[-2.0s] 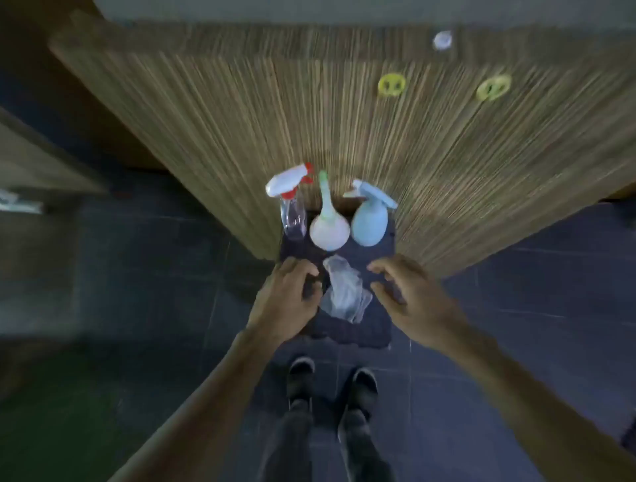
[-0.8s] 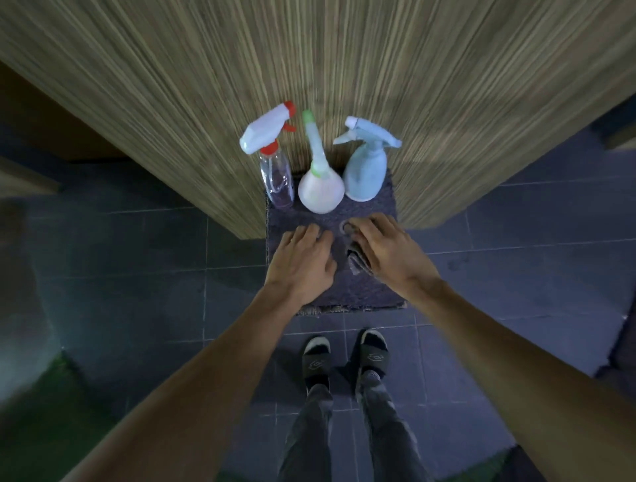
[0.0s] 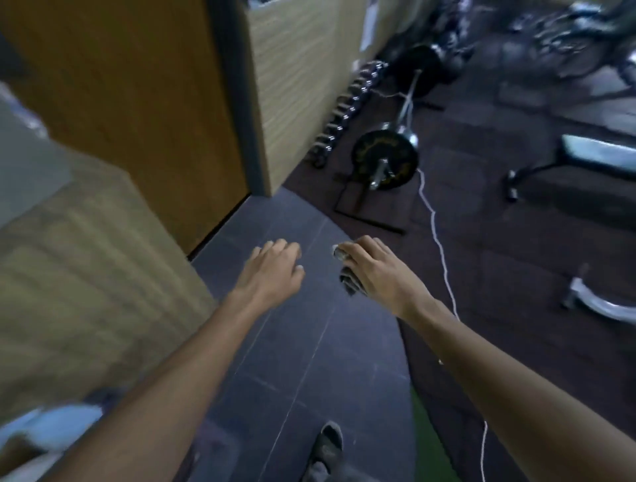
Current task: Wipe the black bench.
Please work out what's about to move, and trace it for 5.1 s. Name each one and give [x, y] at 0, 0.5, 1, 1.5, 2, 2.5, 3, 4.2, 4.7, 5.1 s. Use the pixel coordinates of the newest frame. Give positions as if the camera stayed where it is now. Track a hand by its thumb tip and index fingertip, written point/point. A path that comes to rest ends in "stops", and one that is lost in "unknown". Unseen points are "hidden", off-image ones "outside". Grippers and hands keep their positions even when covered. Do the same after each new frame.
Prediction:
light gray cloth: [349, 274] [523, 207] [592, 138] outside outside outside outside [621, 150] [619, 150] [587, 143]
left hand: [299, 263]/[296, 257] [483, 192]/[478, 189] [562, 125]/[556, 127] [624, 89]/[616, 92] outside outside outside [617, 147]/[614, 149] [624, 150]/[616, 143] [589, 142]/[578, 137]
right hand: [345, 260]/[342, 251] [528, 200]/[521, 197] [604, 126]/[602, 129] outside outside outside outside [625, 148]/[625, 147] [631, 148]/[629, 145] [602, 140]/[597, 137]

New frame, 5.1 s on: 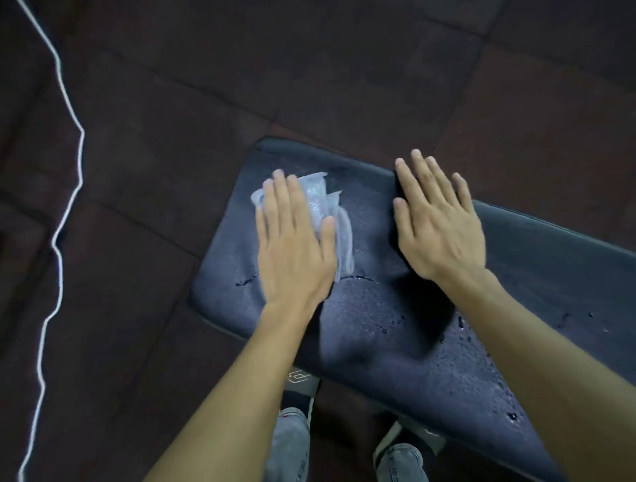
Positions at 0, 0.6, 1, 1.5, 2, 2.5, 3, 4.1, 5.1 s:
light gray cloth: [310, 221] [312, 188] [307, 167] [269, 203] [279, 244] [362, 212] [405, 208] [332, 300] [487, 278]
left hand: [320, 218]/[283, 183] [329, 191]/[308, 146] [326, 159]/[299, 130] [279, 193]/[240, 173] [296, 243]/[267, 203] [383, 222]/[367, 173] [436, 217]/[425, 169] [353, 305]/[324, 259] [513, 299]/[507, 240]
right hand: [402, 199]/[408, 161] [388, 203]/[393, 161] [391, 200]/[397, 160] [391, 202]/[397, 162] [391, 201]/[397, 162] [433, 213]/[441, 177] [495, 246]/[506, 208] [451, 249]/[445, 208] [567, 274]/[579, 234]

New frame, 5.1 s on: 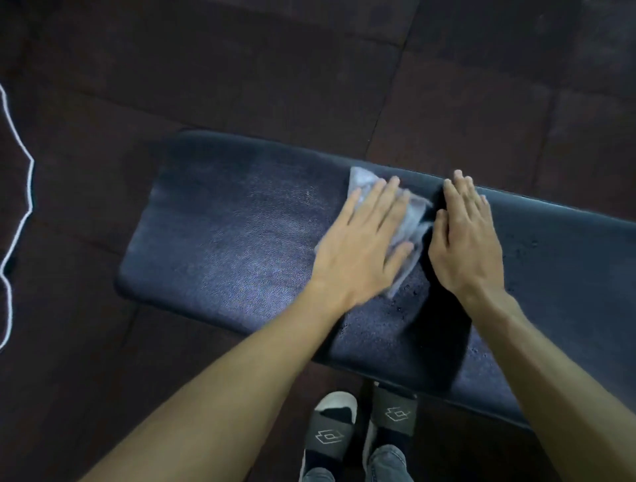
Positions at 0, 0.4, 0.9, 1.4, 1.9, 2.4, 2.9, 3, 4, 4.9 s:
light gray cloth: [384, 225] [328, 208] [314, 247] [374, 269] [467, 273] [492, 259] [400, 233] [448, 256] [486, 240] [564, 330]
left hand: [405, 239]/[395, 189] [354, 205]/[322, 169] [337, 243]/[303, 206] [390, 273]/[368, 225] [485, 290]/[475, 236] [519, 278]/[501, 225] [431, 233]/[393, 193] [481, 261]/[449, 213] [522, 239]/[494, 195] [584, 350]/[586, 297]
right hand: [445, 211]/[454, 179] [440, 219]/[448, 184] [455, 247]/[450, 209] [504, 252]/[510, 213] [545, 243]/[559, 204] [556, 260]/[569, 222] [547, 266]/[558, 225] [547, 267]/[558, 225] [623, 290]/[635, 246] outside

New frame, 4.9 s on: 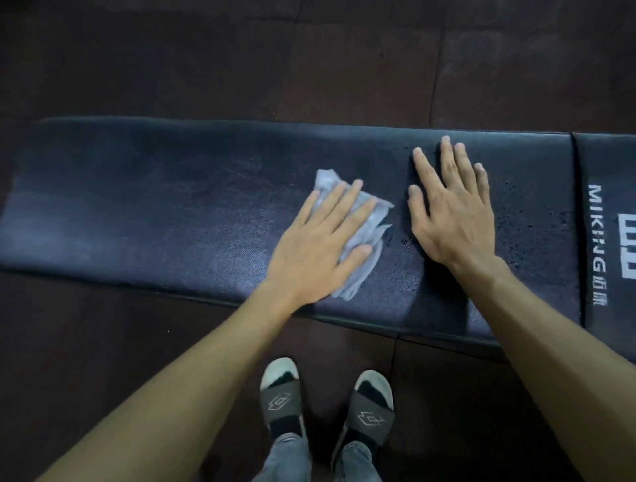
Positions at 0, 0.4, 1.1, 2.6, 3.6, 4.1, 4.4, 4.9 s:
light gray cloth: [350, 231] [308, 198] [430, 179] [481, 185] [495, 181] [521, 245] [556, 211] [451, 219]
left hand: [364, 244]/[366, 199] [334, 194]/[307, 158] [464, 188]/[447, 143] [516, 189]/[489, 143] [529, 174]/[503, 133] [547, 245]/[521, 198] [586, 216]/[573, 170] [474, 216]/[438, 179]
right hand: [418, 187]/[426, 148] [419, 186]/[425, 148] [501, 174]/[509, 136] [565, 196]/[569, 155] [607, 231]/[619, 189] [613, 236]/[623, 193] [620, 239]/[624, 196] [619, 241]/[623, 198]

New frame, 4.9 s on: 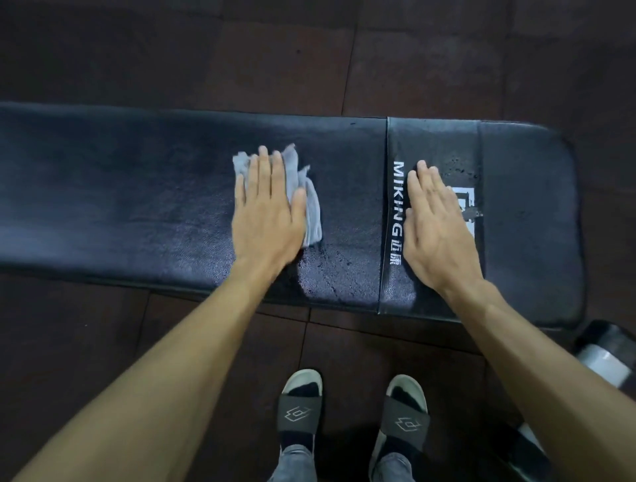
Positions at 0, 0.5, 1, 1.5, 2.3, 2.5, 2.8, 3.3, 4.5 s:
light gray cloth: [280, 195] [228, 263] [344, 216] [439, 152] [539, 204] [446, 215] [459, 206] [467, 268] [551, 204]
left hand: [294, 190]/[269, 159] [238, 263]/[225, 227] [358, 204]/[346, 175] [492, 145]/[461, 110] [581, 208]/[563, 166] [468, 208]/[446, 170] [488, 192]/[451, 157] [503, 266]/[482, 215] [452, 214]/[445, 169]
right hand: [414, 210]/[419, 172] [400, 213]/[417, 173] [426, 206]/[437, 168] [525, 196]/[541, 159] [615, 212]/outside [591, 198]/[610, 169] [553, 201]/[555, 167] [565, 212]/[567, 184] [519, 185]/[555, 154]

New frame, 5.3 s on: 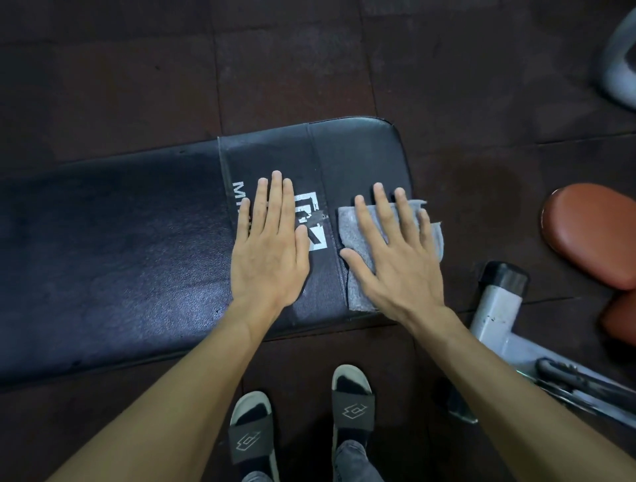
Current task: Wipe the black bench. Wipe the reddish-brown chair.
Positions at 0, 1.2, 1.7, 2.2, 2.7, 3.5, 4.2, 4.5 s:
light gray cloth: [386, 248] hidden hidden hidden hidden hidden outside outside

